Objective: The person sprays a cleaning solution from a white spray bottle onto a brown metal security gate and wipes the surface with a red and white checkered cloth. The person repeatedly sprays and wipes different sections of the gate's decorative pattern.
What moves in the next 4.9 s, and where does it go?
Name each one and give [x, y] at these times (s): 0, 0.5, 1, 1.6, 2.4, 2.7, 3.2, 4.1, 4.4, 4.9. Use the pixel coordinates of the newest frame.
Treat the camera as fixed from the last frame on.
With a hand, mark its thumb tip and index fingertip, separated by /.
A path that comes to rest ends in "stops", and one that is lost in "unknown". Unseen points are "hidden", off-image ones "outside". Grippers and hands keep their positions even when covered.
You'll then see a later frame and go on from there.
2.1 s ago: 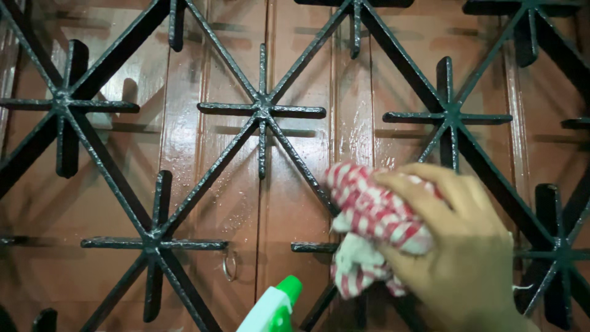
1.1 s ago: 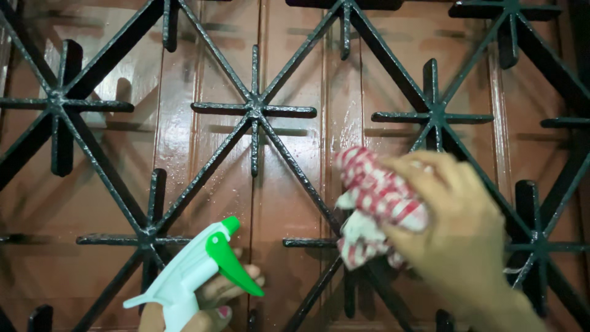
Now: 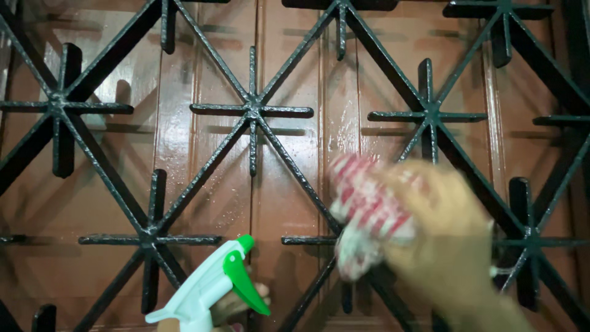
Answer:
white spray bottle with green trigger: [201, 293] [199, 293] [197, 295] [199, 294] [197, 297] [198, 294] [200, 297] [205, 296] [204, 298] [215, 295]
red and white checkered cloth: [369, 210] [360, 203] [361, 205] [330, 257] [369, 199] [331, 242] [348, 201] [318, 237] [316, 237] [304, 233]
left hand: [228, 296]/[230, 255] [226, 305]/[233, 258] [224, 292]/[233, 258] [221, 285]/[239, 260] [194, 280]/[233, 252] [216, 291]/[234, 257] [185, 300]/[236, 259] [220, 316]/[232, 260] outside/[230, 268] outside/[233, 262]
right hand: [369, 239]/[369, 182] [360, 232]/[355, 180] [353, 237]/[361, 181] [339, 276]/[330, 224] [357, 234]/[369, 166] [334, 274]/[332, 212] [358, 229]/[357, 173] [328, 265]/[327, 191] [326, 258]/[323, 190] [301, 249]/[314, 191]

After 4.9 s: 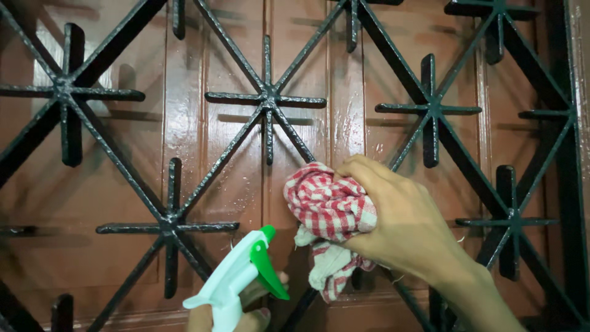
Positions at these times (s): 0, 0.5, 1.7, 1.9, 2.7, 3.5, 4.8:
white spray bottle with green trigger: [230, 282] [229, 289] [226, 305] [226, 308] [223, 309] [222, 312] [228, 319]
red and white checkered cloth: [330, 219] [326, 219] [355, 194] [327, 286] [357, 212] [319, 294] [339, 240]
right hand: [328, 234]/[338, 181] [330, 237]/[342, 180] [361, 221]/[359, 169] [337, 295]/[322, 249] [365, 231]/[365, 182] [339, 303]/[316, 259] [353, 255]/[343, 202]

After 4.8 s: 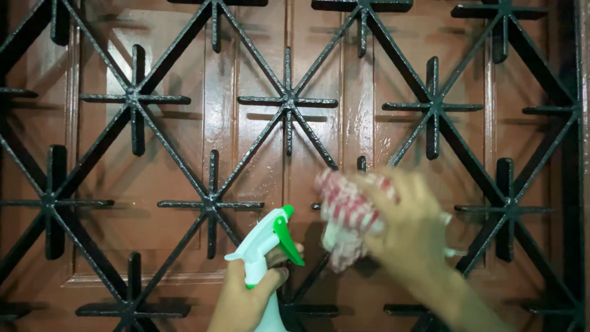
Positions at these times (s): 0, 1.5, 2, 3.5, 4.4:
white spray bottle with green trigger: [259, 275] [261, 282] [264, 284] [262, 283] [267, 321]
red and white checkered cloth: [350, 214] [334, 255] [334, 244] [351, 225] [346, 232]
right hand: [362, 227]/[354, 183] [352, 271]/[332, 229] [349, 262]/[336, 220] [362, 240]/[351, 195] [356, 250]/[349, 195]

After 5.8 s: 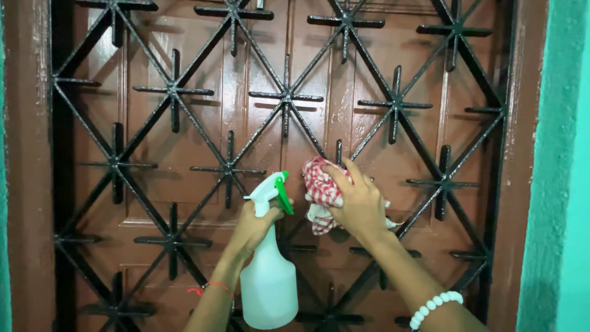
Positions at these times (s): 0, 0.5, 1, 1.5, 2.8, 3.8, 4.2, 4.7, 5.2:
red and white checkered cloth: [323, 192] [326, 208] [334, 183] [342, 161] [348, 152] [321, 198] [331, 160] [318, 221] [324, 187]
right hand: [327, 207]/[326, 167] [338, 219]/[324, 185] [334, 206]/[334, 168] [348, 175]/[345, 135] [351, 173]/[347, 139] [334, 219]/[320, 185] [338, 182]/[328, 151] [336, 229]/[312, 211] [335, 206]/[319, 173]

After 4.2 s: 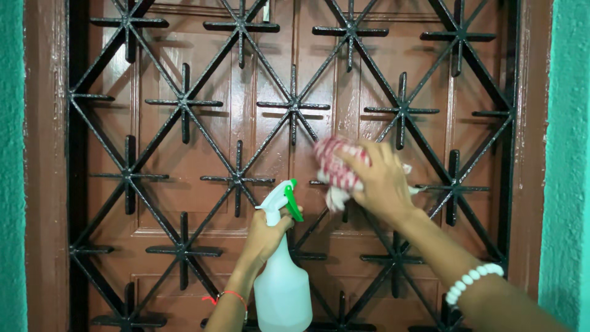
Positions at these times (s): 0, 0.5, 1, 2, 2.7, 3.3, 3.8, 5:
white spray bottle with green trigger: [281, 269] [280, 268] [281, 269] [282, 268] [280, 268] [283, 265] [282, 261] [279, 257]
red and white checkered cloth: [339, 168] [328, 229] [333, 195] [330, 226] [331, 217] [336, 199] [329, 157] [329, 173]
right hand: [347, 189]/[336, 159] [347, 236]/[322, 218] [344, 213]/[327, 180] [351, 240]/[324, 216] [343, 235]/[324, 204] [343, 221]/[333, 185] [340, 176]/[329, 137] [335, 191]/[325, 155]

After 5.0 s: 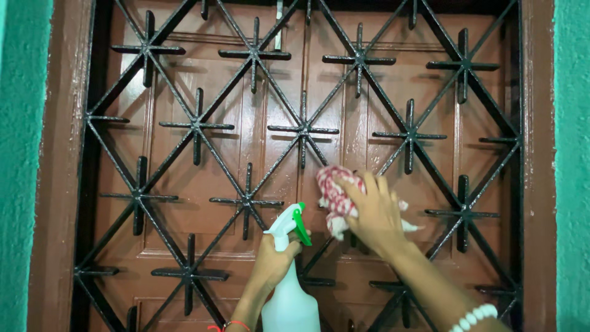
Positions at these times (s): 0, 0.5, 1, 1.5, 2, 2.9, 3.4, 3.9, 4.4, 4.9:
red and white checkered cloth: [339, 197] [353, 191] [344, 234] [345, 237] [350, 204] [346, 244] [347, 226] [353, 191] [347, 206] [351, 242]
right hand: [346, 215]/[336, 179] [361, 212]/[352, 175] [360, 248]/[338, 216] [361, 255]/[336, 222] [356, 223]/[347, 190] [356, 253]/[338, 221] [354, 244]/[342, 210] [358, 210]/[353, 172] [366, 218]/[346, 189] [361, 257]/[343, 227]

